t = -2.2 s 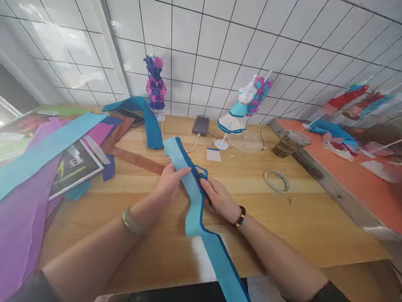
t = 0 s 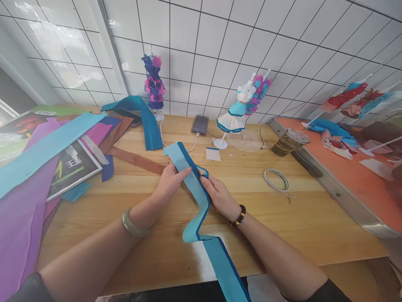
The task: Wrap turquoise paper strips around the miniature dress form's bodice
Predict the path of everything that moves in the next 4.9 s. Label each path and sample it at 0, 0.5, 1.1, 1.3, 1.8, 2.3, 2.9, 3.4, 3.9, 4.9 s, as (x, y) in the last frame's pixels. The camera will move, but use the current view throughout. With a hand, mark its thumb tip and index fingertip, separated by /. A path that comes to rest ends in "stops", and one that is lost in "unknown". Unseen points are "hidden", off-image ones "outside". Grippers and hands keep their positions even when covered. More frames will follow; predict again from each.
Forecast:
turquoise paper strip with dark blue edge: (195, 225) (191, 231) (189, 236) (189, 237) (188, 238) (187, 238) (187, 240) (186, 246) stops
left hand: (194, 168)/(191, 166) (195, 170)/(192, 167) (198, 173)/(195, 168) (200, 174)/(197, 169) (200, 174)/(197, 169) (200, 174)/(199, 169) (192, 167)/(190, 165) (197, 171)/(194, 167) (196, 171)/(195, 167) (195, 170)/(191, 163)

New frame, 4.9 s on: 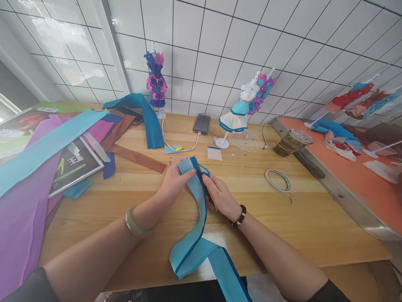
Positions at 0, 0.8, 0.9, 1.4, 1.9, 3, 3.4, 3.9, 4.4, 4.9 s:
turquoise paper strip with dark blue edge: (186, 247) (185, 249) (185, 250) (184, 252) (183, 257) (183, 258) (183, 258) (182, 258) (180, 265) (181, 265)

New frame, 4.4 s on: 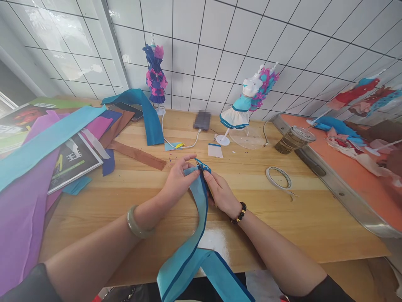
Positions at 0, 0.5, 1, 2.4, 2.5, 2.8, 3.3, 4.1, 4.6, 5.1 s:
turquoise paper strip with dark blue edge: (180, 262) (180, 261) (179, 263) (166, 239) (167, 233) (165, 232) (164, 235) stops
scissors with yellow and black handles: (204, 177) (205, 177) (205, 176) (259, 167) stops
left hand: (202, 170)/(197, 157) (202, 170)/(197, 156) (203, 171)/(197, 157) (201, 172)/(203, 170) (203, 177)/(206, 180) (205, 180)/(206, 182) (207, 185)/(208, 184) (197, 165)/(199, 172) (196, 164)/(198, 172) (198, 166)/(199, 176)
right hand: (203, 171)/(197, 179) (204, 171)/(200, 181) (205, 171)/(203, 180) (197, 158)/(202, 169) (201, 154)/(202, 163) (197, 162)/(200, 163) (207, 159)/(205, 162) (204, 163)/(205, 150) (201, 164)/(206, 149) (200, 165)/(204, 152)

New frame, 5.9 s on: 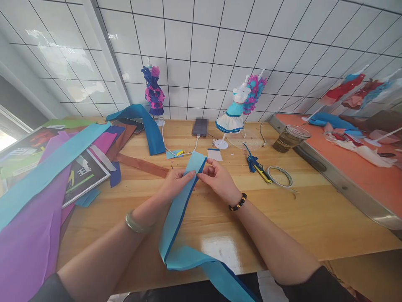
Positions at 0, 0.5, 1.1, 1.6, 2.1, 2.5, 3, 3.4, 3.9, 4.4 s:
turquoise paper strip with dark blue edge: (168, 243) (167, 244) (168, 249) (168, 246) (165, 245) (162, 244) (162, 244) (167, 230) (172, 219) (192, 214)
left hand: (197, 172)/(195, 184) (199, 173)/(197, 186) (202, 178)/(199, 189) (204, 188)/(198, 193) (204, 189)/(196, 195) (203, 190)/(194, 196) (202, 188)/(196, 195) (197, 174)/(204, 184) (200, 188)/(206, 194) (203, 178)/(197, 183)
right hand: (196, 174)/(200, 160) (202, 169)/(203, 160) (206, 166)/(205, 167) (206, 164)/(207, 168) (207, 166)/(212, 152) (212, 160)/(215, 150) (217, 153)/(211, 155) (210, 168)/(211, 169) (229, 163)/(232, 165) (240, 144)/(224, 152)

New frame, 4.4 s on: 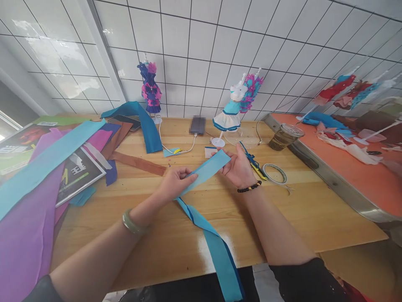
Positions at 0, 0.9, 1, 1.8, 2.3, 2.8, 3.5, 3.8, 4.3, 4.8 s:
turquoise paper strip with dark blue edge: (190, 211) (192, 216) (192, 216) (197, 219) (201, 217) (201, 215) (203, 216) stops
left hand: (200, 176)/(195, 181) (200, 179)/(195, 184) (200, 179)/(195, 183) (201, 183)/(201, 182) (202, 183)/(194, 188) stops
right hand: (236, 141)/(221, 150) (229, 144)/(222, 146) (220, 152)/(221, 145) (231, 146)/(235, 142) (233, 145)/(234, 144) (227, 146)/(222, 146) (224, 149)/(227, 150) (227, 147)/(230, 150) (234, 143)/(235, 150) (245, 140)/(233, 146)

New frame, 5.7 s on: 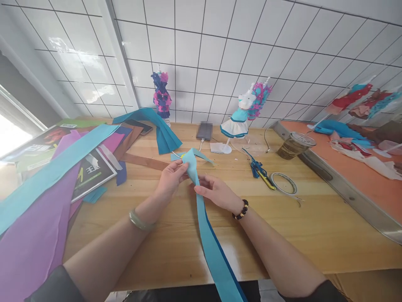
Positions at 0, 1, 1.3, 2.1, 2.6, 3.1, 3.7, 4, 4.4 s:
turquoise paper strip with dark blue edge: (204, 222) (213, 180) (216, 179) (227, 178) (232, 175) (243, 166) (263, 177) (251, 189) (238, 194)
left hand: (189, 164)/(190, 162) (209, 190)/(213, 195) (210, 196)/(210, 197) (212, 201)/(206, 206) (207, 189)/(210, 182) (199, 176)/(199, 170) (195, 174)/(196, 173) (188, 167)/(192, 169) (186, 166)/(186, 164)
right hand: (195, 187)/(188, 180) (222, 160)/(219, 166) (223, 158)/(220, 162) (237, 152)/(236, 156) (260, 148)/(257, 152) (288, 147)/(281, 150) (308, 174)/(329, 171) (307, 201)/(326, 195) (251, 173)/(255, 159)

